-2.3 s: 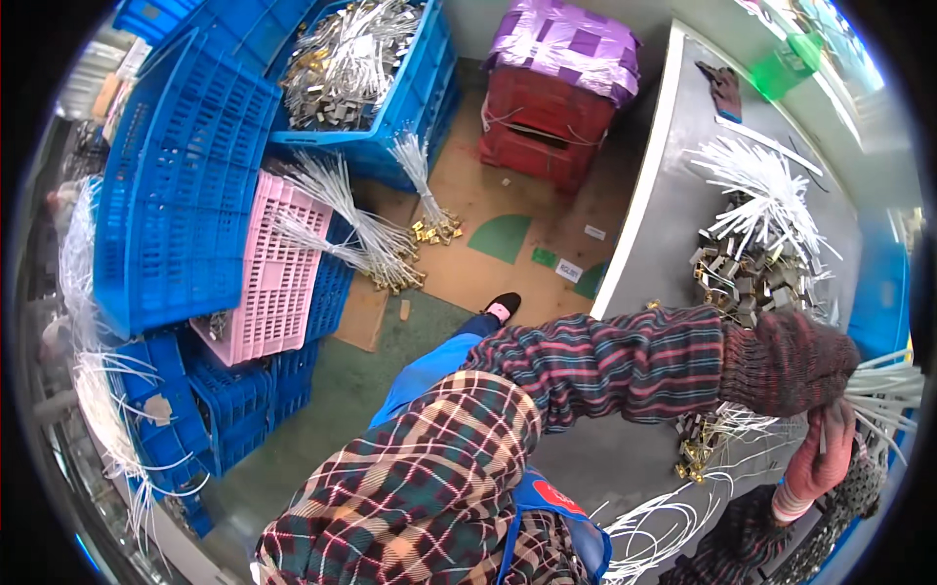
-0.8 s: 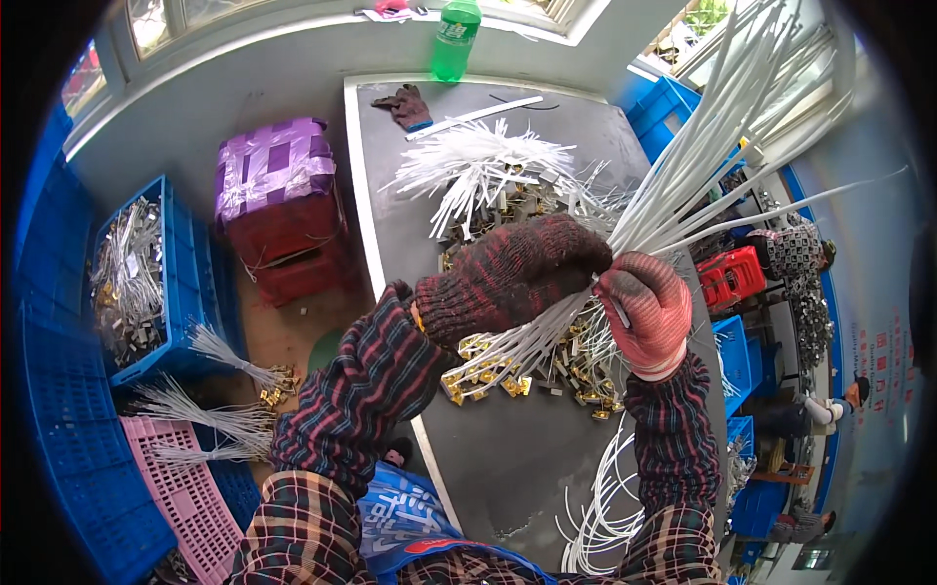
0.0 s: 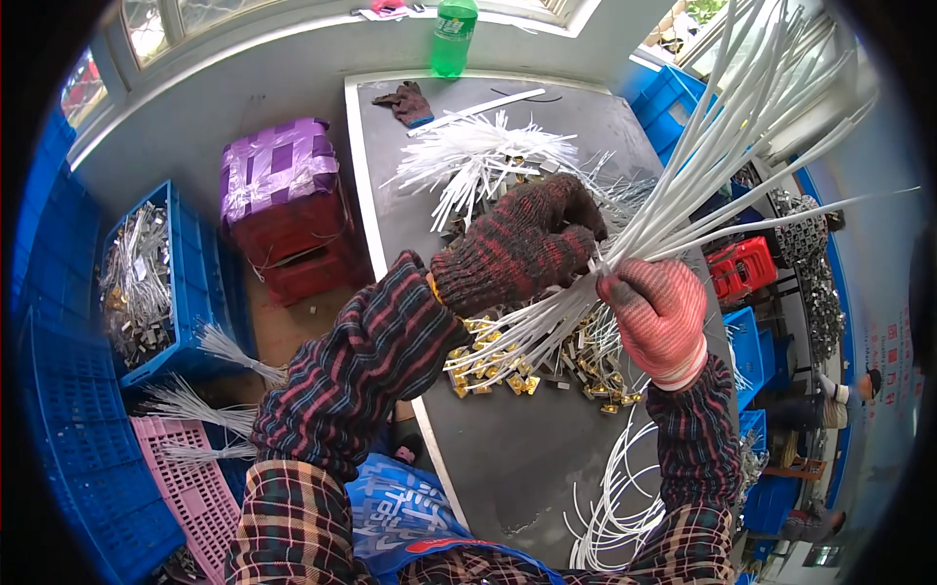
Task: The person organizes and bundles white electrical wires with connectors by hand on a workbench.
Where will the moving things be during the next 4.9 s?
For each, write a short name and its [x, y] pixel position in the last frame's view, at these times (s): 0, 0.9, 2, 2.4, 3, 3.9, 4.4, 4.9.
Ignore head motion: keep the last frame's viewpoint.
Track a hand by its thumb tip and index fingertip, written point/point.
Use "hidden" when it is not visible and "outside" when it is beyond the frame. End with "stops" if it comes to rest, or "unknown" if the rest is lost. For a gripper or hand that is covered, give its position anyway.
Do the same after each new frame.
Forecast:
bundle of white wires with brass connectors: [612, 260] [538, 286] [238, 408] [296, 410] stops
bunch of curved white sleeves: hidden hidden hidden [620, 575] [585, 578] [759, 581] [670, 445] [625, 439]
left hand: [581, 243]/[590, 232] [596, 260]/[546, 145] [248, 425]/[248, 418] [258, 361]/[254, 357] [405, 349]/[410, 337] [477, 376]/[472, 367] [570, 461]/[579, 440] [513, 491]/[507, 501]
right hand: [614, 294]/[611, 288] [509, 281]/[506, 262] [476, 484]/[484, 478] [545, 575]/[555, 577] [567, 571]/[557, 579] outside/[770, 572] [638, 449]/[631, 441] [559, 464]/[547, 456]

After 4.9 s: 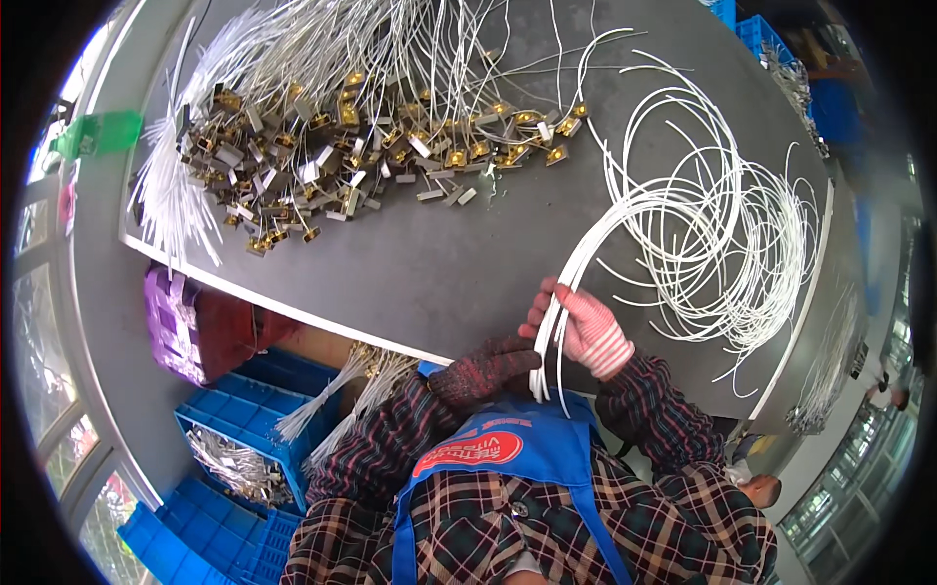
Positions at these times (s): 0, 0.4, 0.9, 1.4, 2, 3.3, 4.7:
bunch of curved white sleeves: [608, 222] [563, 214] [558, 229] [561, 238] [555, 242] [569, 230] [610, 212]
left hand: [536, 360]/[547, 358] [519, 277]/[533, 270] [531, 321]/[545, 311] [549, 307]/[556, 310] [537, 338]/[555, 316] [524, 331]/[550, 313] [566, 268]/[561, 252]
right hand: [565, 287]/[547, 285] [530, 290]/[511, 292] [529, 320]/[514, 324] [528, 342]/[507, 347] [532, 364]/[528, 366] [539, 333]/[529, 330] [547, 350]/[526, 351]

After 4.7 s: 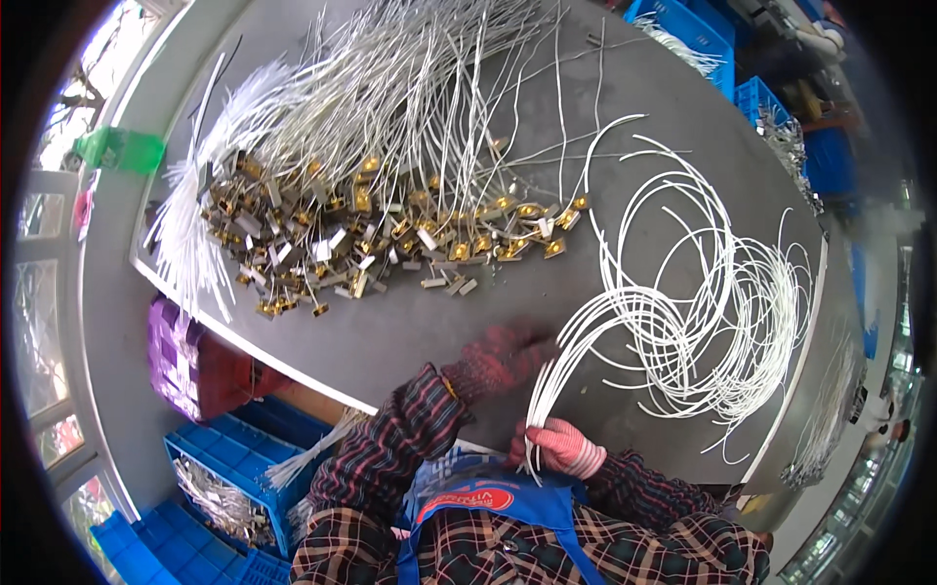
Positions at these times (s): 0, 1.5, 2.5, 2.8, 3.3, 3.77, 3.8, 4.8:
bunch of curved white sleeves: [600, 310] [758, 243] [656, 230] [615, 319] [608, 349] [698, 274] [680, 267] [615, 263]
single wire with metal connector: hidden [542, 96] [533, 147] [539, 149] [513, 263] [527, 271] [529, 274] [503, 442]
left hand: [557, 358]/[554, 341] [511, 263]/[503, 247] [509, 256]/[508, 247] [524, 270]/[529, 256] [501, 383]/[488, 368] [491, 378]/[480, 369] [495, 383]/[488, 374] [453, 532]/[458, 535]
right hand: [536, 432]/[515, 431] [736, 260]/[725, 247] [619, 296]/[602, 290] [580, 439]/[566, 443] [581, 481]/[571, 481] [636, 317]/[623, 304] [619, 323]/[606, 311] [560, 311]/[548, 304]

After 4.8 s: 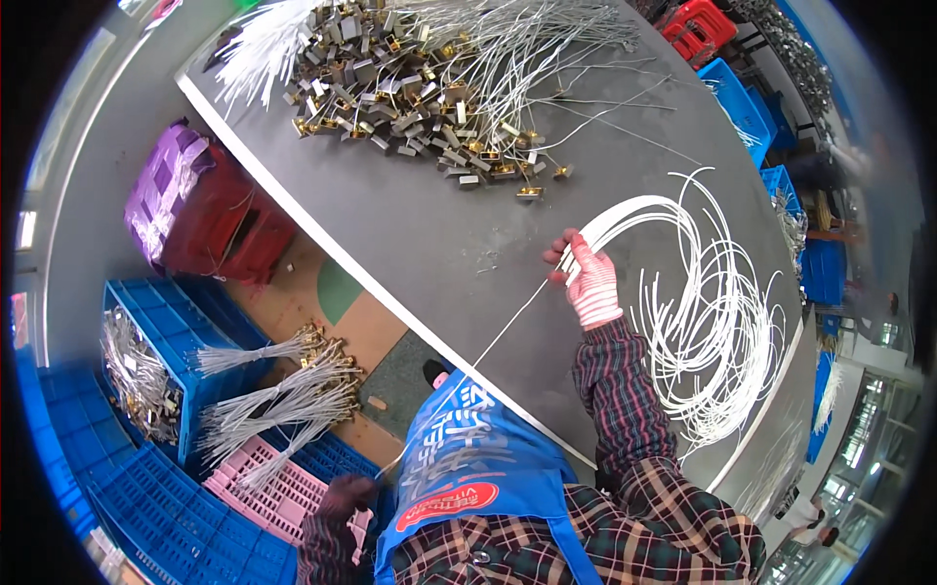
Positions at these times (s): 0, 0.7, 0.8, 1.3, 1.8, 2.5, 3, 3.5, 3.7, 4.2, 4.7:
bunch of curved white sleeves: [637, 209] [679, 206] [679, 205] [669, 210] [617, 232] [616, 175] [586, 167] [636, 195] [652, 179] [662, 177] [654, 184]
single wire with metal connector: [477, 361] [480, 364] [479, 363] [475, 365] [579, 231] [510, 236] stops
single wire with metal connector: hidden hidden hidden hidden hidden hidden [540, 148] [440, 342] [438, 344] [441, 340] [448, 349]
left hand: [370, 481]/[374, 489] [361, 483]/[364, 489] [362, 485]/[365, 490] [380, 450]/[384, 457] [494, 298]/[492, 300] [486, 167]/[465, 154] [451, 249]/[457, 256] [349, 448]/[348, 464] [331, 469]/[333, 482] [322, 463]/[322, 472] [327, 470]/[326, 481]
right hand: [576, 238]/[563, 236] [620, 215]/[609, 213] [617, 217]/[606, 215] [616, 239]/[604, 235] [543, 288]/[532, 292] [550, 239]/[536, 238] [507, 217]/[490, 217] [561, 229]/[547, 226] [577, 205]/[565, 201] [593, 190]/[583, 188] [590, 209]/[580, 209]

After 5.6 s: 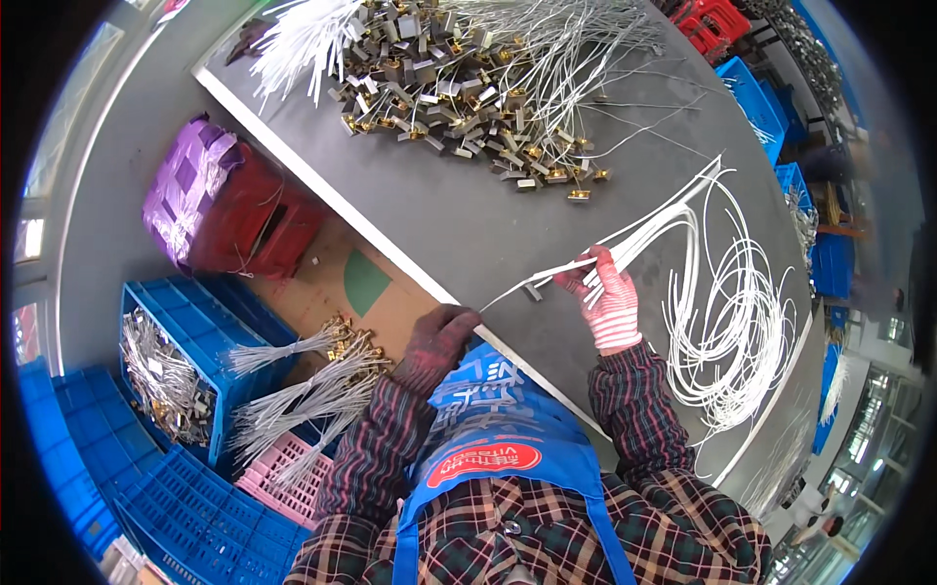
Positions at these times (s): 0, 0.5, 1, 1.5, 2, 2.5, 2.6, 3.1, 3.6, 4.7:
bunch of curved white sleeves: [666, 219] [681, 205] [695, 205] [679, 202] [654, 188] [658, 185] [655, 190] [646, 189] [682, 181] [681, 195]
single wire with metal connector: [586, 262] [645, 219] [624, 244] [629, 200] [605, 215] stops
single wire with metal connector: hidden hidden hidden hidden hidden [574, 174] [573, 182] [493, 313] [493, 321] [516, 345]
left hand: [472, 319]/[472, 325] [512, 315]/[506, 334] [496, 308]/[495, 325] [530, 270]/[527, 270] [545, 161]/[530, 146] [529, 237]/[533, 241] [524, 254]/[525, 262] [397, 439]/[393, 459] [367, 451]/[369, 468] [405, 427]/[412, 428]
right hand: [608, 254]/[594, 252] [637, 230]/[613, 226] [661, 224]/[642, 223] [632, 230]/[618, 233] [597, 241]/[580, 247] [589, 210]/[574, 205] [586, 214]/[567, 208] [580, 216]/[566, 212] [622, 187]/[611, 185] [635, 223]/[624, 217]

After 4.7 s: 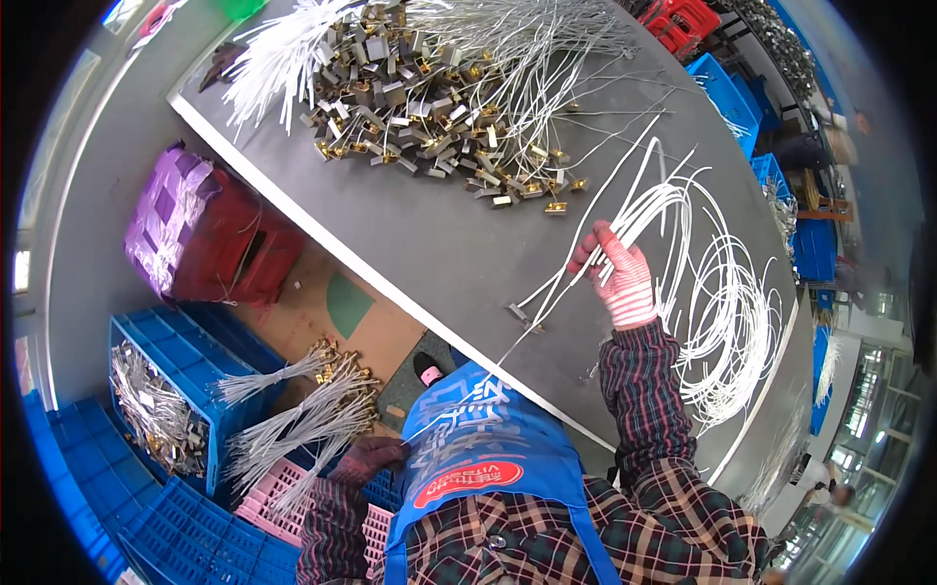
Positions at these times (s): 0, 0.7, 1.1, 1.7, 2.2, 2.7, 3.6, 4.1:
bunch of curved white sleeves: [656, 200] [616, 217] [612, 221] [617, 228] [651, 234] [671, 222] [641, 202] [662, 194]
single wire with metal connector: [501, 361] [535, 310] [539, 318] [538, 321] [582, 298] [593, 271] [603, 239] [626, 228]
left hand: [397, 448]/[405, 448] [443, 410]/[453, 413] [429, 408]/[436, 413] [439, 404]/[445, 409] [475, 384]/[479, 390] [493, 352]/[495, 362] [504, 314]/[508, 338] [498, 327]/[500, 340]
right hand: [612, 232]/[600, 226] [549, 284]/[539, 285] [564, 291]/[549, 300] [556, 299]/[546, 304] [599, 285]/[578, 282] [618, 256]/[596, 259] [588, 251]/[575, 254] [618, 231]/[605, 231]

